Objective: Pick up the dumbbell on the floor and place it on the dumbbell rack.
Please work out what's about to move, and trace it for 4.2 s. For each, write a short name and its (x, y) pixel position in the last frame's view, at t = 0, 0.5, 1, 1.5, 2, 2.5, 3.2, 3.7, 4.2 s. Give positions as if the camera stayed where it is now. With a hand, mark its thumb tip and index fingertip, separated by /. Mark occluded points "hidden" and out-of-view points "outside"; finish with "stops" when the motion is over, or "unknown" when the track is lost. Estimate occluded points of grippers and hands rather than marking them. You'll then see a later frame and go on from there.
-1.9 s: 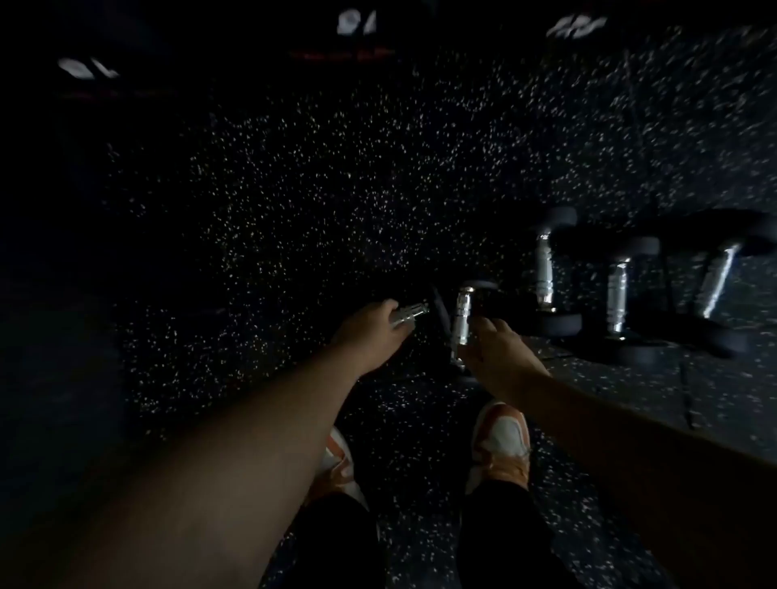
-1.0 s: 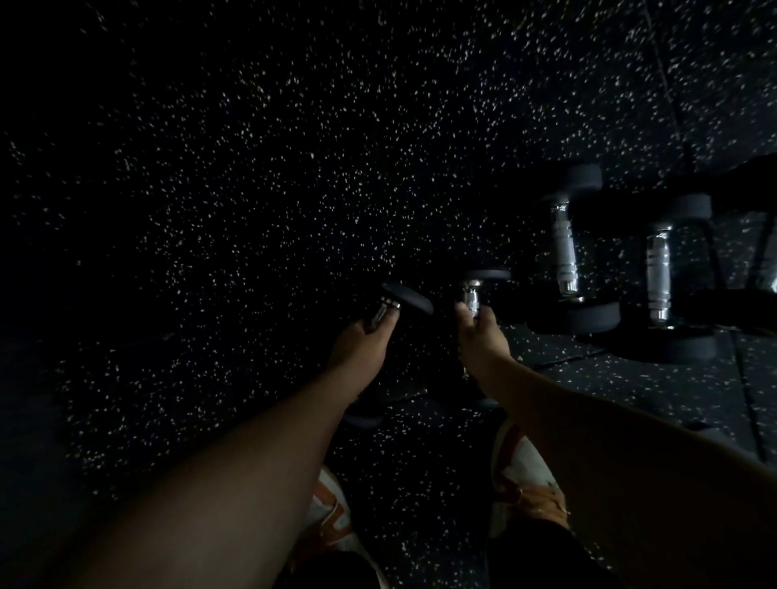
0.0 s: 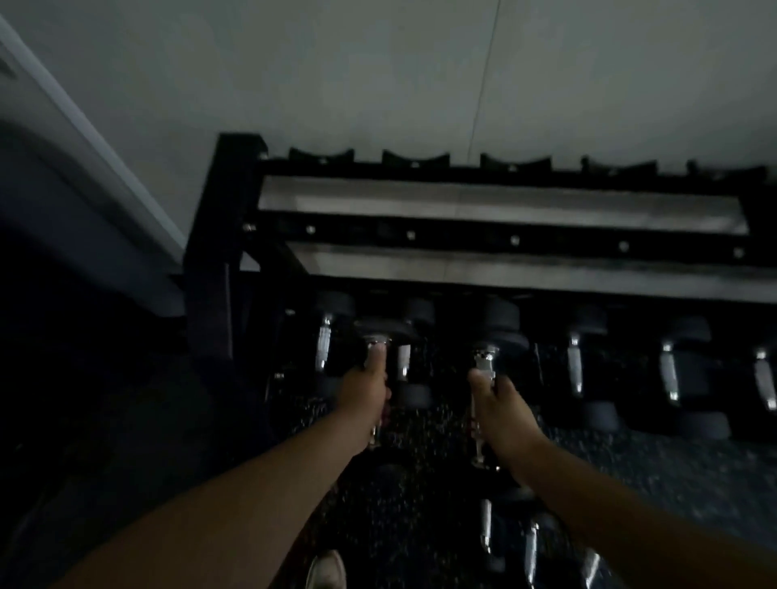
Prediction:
small black dumbbell with chrome handle: (374, 391) (305, 207) (311, 183) (314, 186) (313, 182) (313, 185) (312, 185) (311, 178) (311, 178)
small black dumbbell with chrome handle: (483, 407) (430, 239) (411, 194) (420, 184) (415, 186) (416, 192) (419, 194) (415, 184) (415, 184)
left hand: (381, 343)/(391, 383) (310, 160)/(321, 199) (315, 145)/(322, 179) (318, 145)/(323, 186) (318, 144)/(324, 182) (318, 145)/(324, 182) (318, 142)/(320, 180) (389, 174)/(370, 161) (510, 330)/(496, 310)
right hand: (474, 371)/(471, 389) (424, 202)/(425, 228) (407, 167)/(405, 185) (414, 153)/(415, 179) (409, 158)/(414, 179) (408, 163)/(412, 184) (406, 160)/(421, 182) (439, 179)/(462, 181) (588, 365)/(608, 350)

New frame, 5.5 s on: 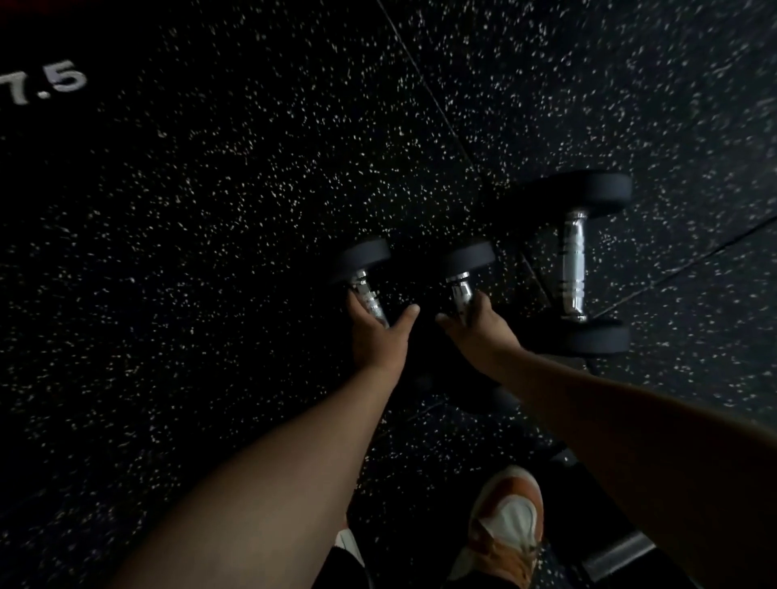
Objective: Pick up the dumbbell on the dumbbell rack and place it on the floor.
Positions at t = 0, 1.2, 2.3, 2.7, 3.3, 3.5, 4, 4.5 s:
medium black dumbbell with chrome handle: (379, 316) (376, 375) hidden hidden hidden hidden hidden hidden
medium black dumbbell with chrome handle: (471, 322) (536, 378) hidden hidden hidden hidden hidden hidden
left hand: (416, 305)/(352, 290) (398, 355)/(339, 317) unknown
right hand: (438, 314)/(466, 302) (487, 332)/(505, 338) unknown

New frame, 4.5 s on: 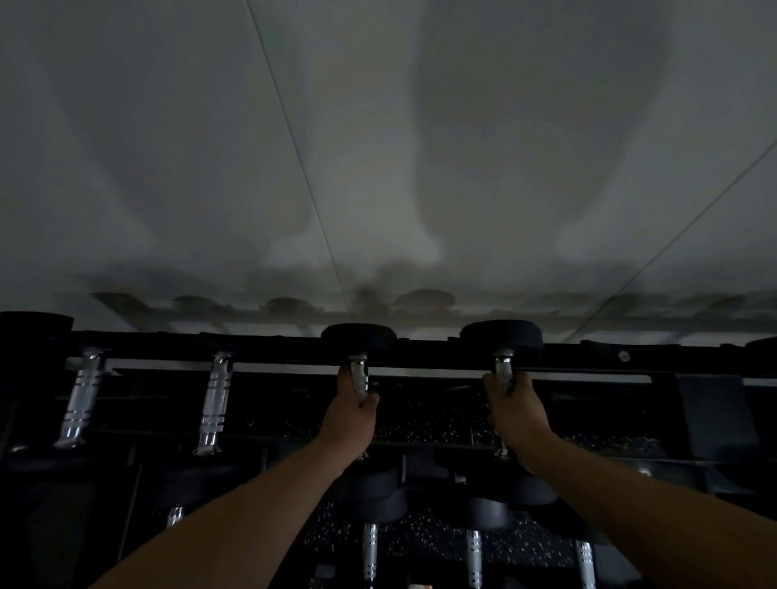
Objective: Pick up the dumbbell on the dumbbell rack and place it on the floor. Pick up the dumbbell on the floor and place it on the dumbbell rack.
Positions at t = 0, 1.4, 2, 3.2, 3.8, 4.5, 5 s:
left hand: (373, 393)/(355, 357) outside outside outside outside outside outside
right hand: (486, 372)/(495, 380) outside outside outside outside outside outside

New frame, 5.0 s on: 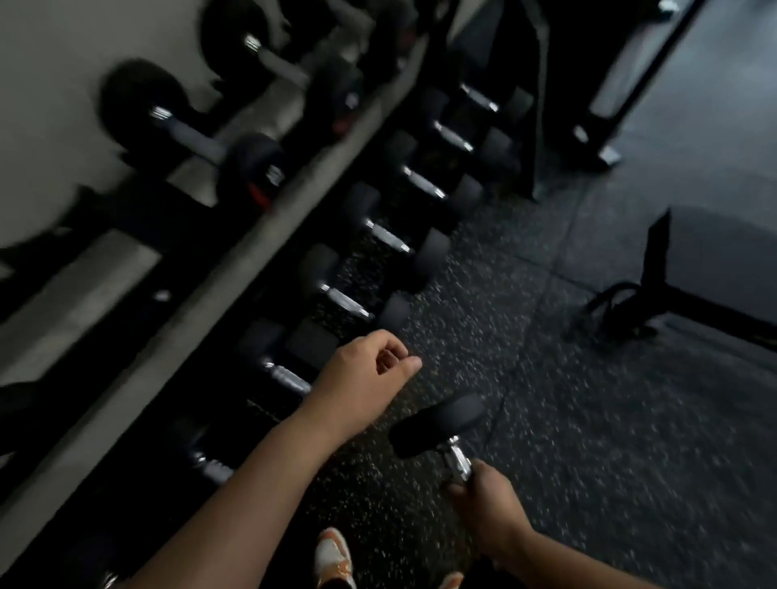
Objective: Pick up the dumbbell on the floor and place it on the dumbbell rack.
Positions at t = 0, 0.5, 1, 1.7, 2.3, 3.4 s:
larger black dumbbell with chrome handle: (471, 486) hidden hidden (49, 228) (86, 246) outside

